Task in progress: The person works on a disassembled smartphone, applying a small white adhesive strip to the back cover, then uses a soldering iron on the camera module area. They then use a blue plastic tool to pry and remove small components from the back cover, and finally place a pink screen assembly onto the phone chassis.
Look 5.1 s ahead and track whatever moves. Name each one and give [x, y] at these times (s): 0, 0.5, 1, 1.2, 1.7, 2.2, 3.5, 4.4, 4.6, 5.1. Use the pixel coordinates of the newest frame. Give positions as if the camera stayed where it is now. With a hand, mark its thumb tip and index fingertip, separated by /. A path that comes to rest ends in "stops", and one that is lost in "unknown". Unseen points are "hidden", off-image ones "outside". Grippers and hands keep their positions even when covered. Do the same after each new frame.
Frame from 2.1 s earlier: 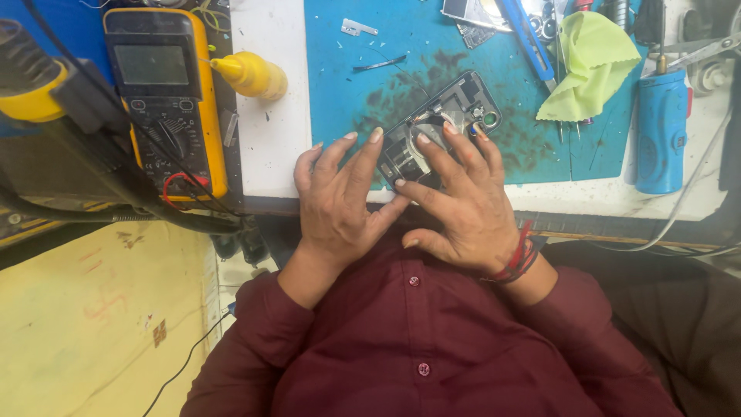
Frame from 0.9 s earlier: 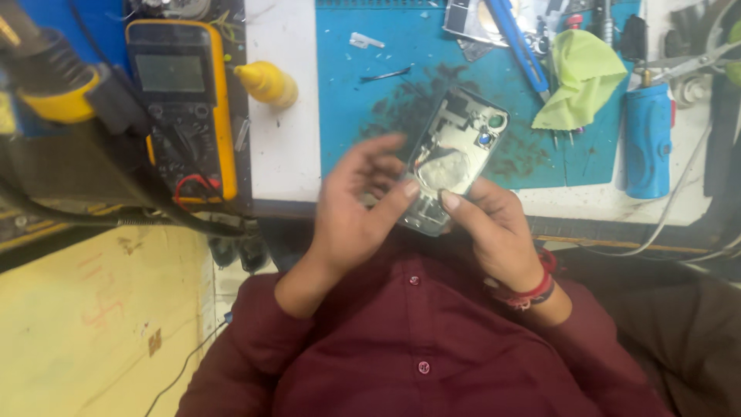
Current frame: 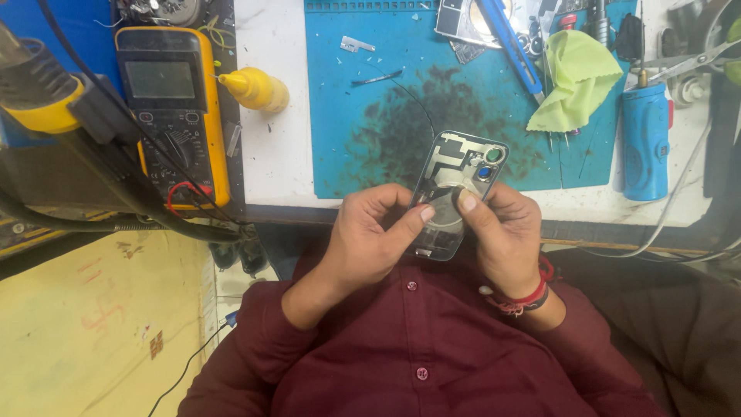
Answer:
teal phone back cover: [454, 195] [451, 197] [431, 191] [427, 194] [424, 202] [404, 190] [362, 134] [364, 131] [362, 136] [360, 139]
blue-handled blade tool: [513, 49] [513, 49] [513, 49] [513, 49] [513, 49] [513, 49] [622, 120] [540, 223] [494, 253] [488, 248]
small round blue lens cap: [484, 173] [480, 172] [458, 163] [454, 165] [449, 169] [451, 163] [374, 190] [381, 187] [383, 195] [382, 197]
left hand: [428, 212]/[428, 219] [432, 216]/[434, 217] [418, 210]/[420, 216] [414, 210]/[416, 214] [413, 211]/[420, 200] [426, 227]/[373, 144] [280, 139]/[405, 94] [273, 149]/[405, 91] [272, 163]/[405, 93] [272, 173]/[403, 101]
right hand: [467, 200]/[454, 190] [462, 201]/[450, 192] [448, 200]/[437, 189] [442, 202]/[433, 192] [443, 207]/[434, 196] [443, 192]/[420, 190] [553, 115]/[569, 105] [474, 213]/[476, 186] [424, 233]/[426, 211] [410, 229]/[411, 209]

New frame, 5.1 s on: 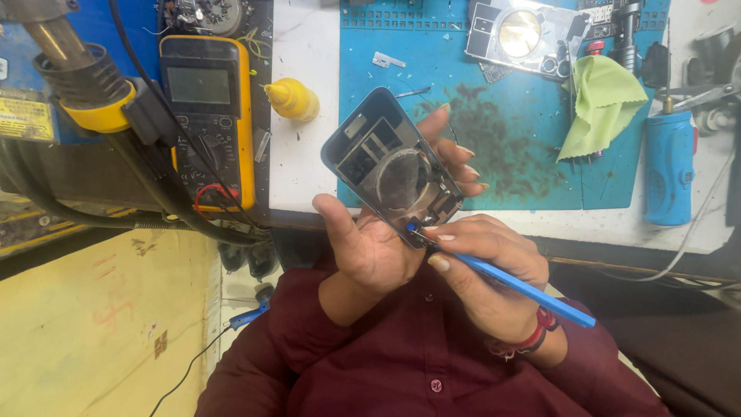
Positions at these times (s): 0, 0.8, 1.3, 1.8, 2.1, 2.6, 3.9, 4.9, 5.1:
teal phone back cover: [393, 168] [386, 169] [389, 175] [391, 171] [386, 173] [381, 176] [371, 185] [435, 158] [413, 183]
blue-handled blade tool: [515, 284] [482, 318] [505, 302] [496, 319] [481, 329] [477, 334] [500, 317] [564, 266] [495, 312]
left hand: [304, 198]/[436, 131] [297, 204]/[431, 134] [294, 206]/[436, 145] [294, 198]/[438, 146] [287, 212]/[431, 148] [282, 219]/[428, 150] [303, 188]/[398, 149] [432, 205]/[417, 154] [404, 184]/[424, 135]
right hand: [434, 258]/[439, 239] [414, 262]/[424, 258] [423, 267]/[432, 251] [418, 266]/[430, 255] [414, 261]/[424, 259] [410, 265]/[419, 265] [442, 272]/[464, 253] [515, 217]/[527, 204] [461, 254]/[471, 252]

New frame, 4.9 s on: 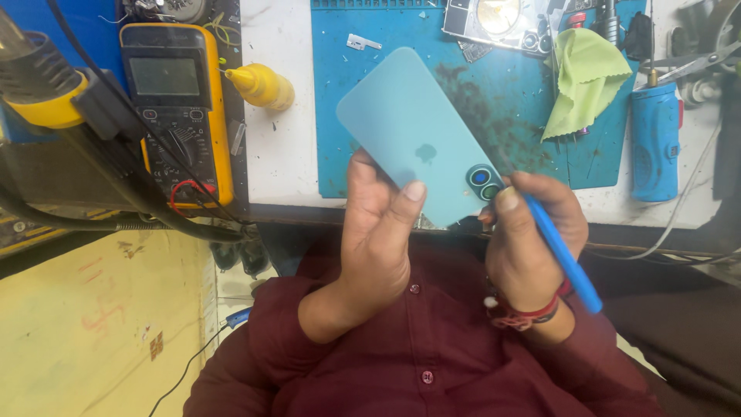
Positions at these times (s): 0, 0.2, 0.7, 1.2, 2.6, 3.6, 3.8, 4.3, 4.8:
teal phone back cover: [419, 139] [396, 167] [400, 163] [402, 161] [402, 166] [412, 167] [409, 166] [411, 165] [389, 153]
blue-handled blade tool: [558, 247] [488, 298] [515, 293] [503, 310] [500, 316] [479, 329] [466, 325] [468, 323] [490, 246]
small round blue lens cap: hidden hidden [392, 230] [392, 227] [386, 230] [388, 229] [389, 230] [399, 228] [495, 144]
left hand: [417, 189]/[399, 135] [386, 167]/[407, 115] [330, 141]/[453, 121] [334, 144]/[459, 121] [342, 157]/[452, 132] [357, 144]/[455, 139] [353, 146]/[454, 138] [353, 141]/[457, 131] [322, 128]/[434, 116]
right hand: [506, 198]/[517, 183] [450, 239]/[460, 236] [449, 269]/[450, 240] [421, 277]/[430, 253] [412, 275]/[416, 255] [415, 279]/[411, 261] [425, 286]/[410, 262] [426, 281]/[420, 261] [476, 214]/[476, 174]

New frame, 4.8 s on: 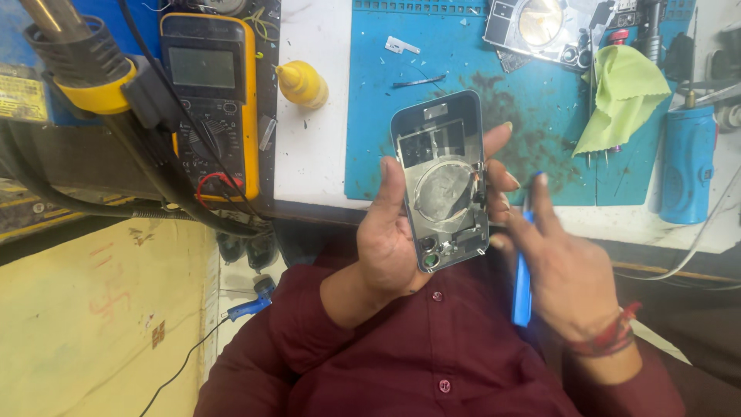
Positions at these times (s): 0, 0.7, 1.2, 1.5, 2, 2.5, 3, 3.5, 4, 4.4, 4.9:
teal phone back cover: [441, 181] [421, 172] [424, 172] [420, 175] [408, 169] [403, 167] [396, 172] [391, 170] [399, 174] [406, 178] [398, 179]
blue-handled blade tool: [522, 272] [532, 333] [530, 321] [526, 335] [494, 357] [473, 356] [469, 350] [472, 342] [516, 330] [520, 334] [492, 362]
left hand: [378, 153]/[487, 145] [350, 166]/[475, 129] [361, 165]/[482, 133] [360, 168]/[479, 136] [341, 167]/[461, 126] [333, 170]/[449, 128] [333, 191]/[445, 127] [329, 191]/[439, 123] [336, 195]/[452, 129] [346, 198]/[459, 134] [331, 202]/[448, 131]
right hand: [509, 238]/[511, 198] [458, 301]/[460, 272] [448, 288]/[450, 267] [442, 289]/[443, 271] [425, 296]/[433, 281] [430, 300]/[426, 283] [418, 294]/[426, 280] [427, 287]/[431, 279] [440, 305]/[448, 279] [440, 303]/[447, 281] [423, 310]/[438, 293]

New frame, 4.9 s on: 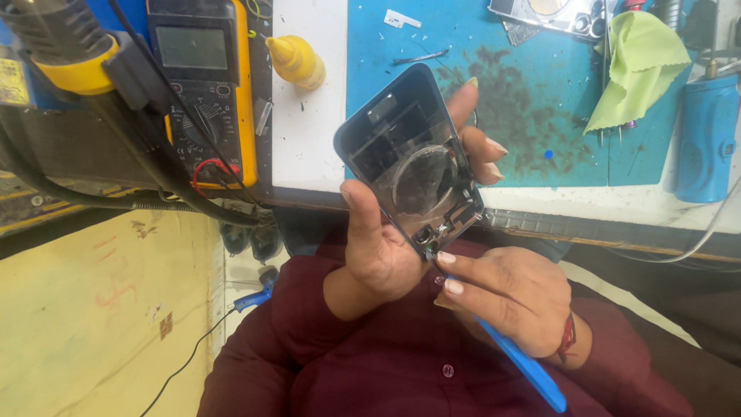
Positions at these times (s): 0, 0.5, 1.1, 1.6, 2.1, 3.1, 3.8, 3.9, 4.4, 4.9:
blue-handled blade tool: [509, 351] [533, 334] [489, 355] [486, 343] [478, 348] [523, 323] [484, 339] [480, 338] [478, 337] [474, 341]
left hand: [341, 186]/[462, 110] [346, 179]/[469, 111] [328, 182]/[454, 108] [330, 187]/[456, 109] [328, 195]/[456, 109] [327, 186]/[460, 108] [329, 190]/[456, 109] [328, 190]/[454, 110] [328, 194]/[454, 107] [330, 195]/[456, 107]
right hand: [436, 299]/[452, 281] [446, 290]/[457, 271] [439, 299]/[443, 280] [427, 296]/[441, 279] [442, 287]/[433, 275] [442, 295]/[454, 272] [428, 294]/[441, 276] [428, 295]/[438, 276] [441, 285]/[428, 268] [430, 279]/[439, 264]

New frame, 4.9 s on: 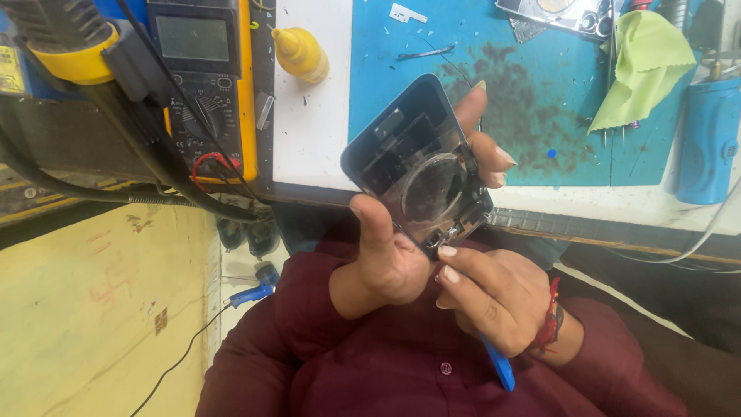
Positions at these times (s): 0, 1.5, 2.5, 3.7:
teal phone back cover: [417, 167] [407, 154] [439, 173] [478, 143]
blue-handled blade tool: [490, 351] [637, 239] outside outside
left hand: [348, 204]/[471, 113] [330, 154]/[447, 105] [362, 157]/[484, 117] [481, 177]/[490, 158]
right hand: [438, 284]/[449, 270] [625, 181]/[655, 147] [718, 149]/[720, 142] [543, 177]/[541, 160]

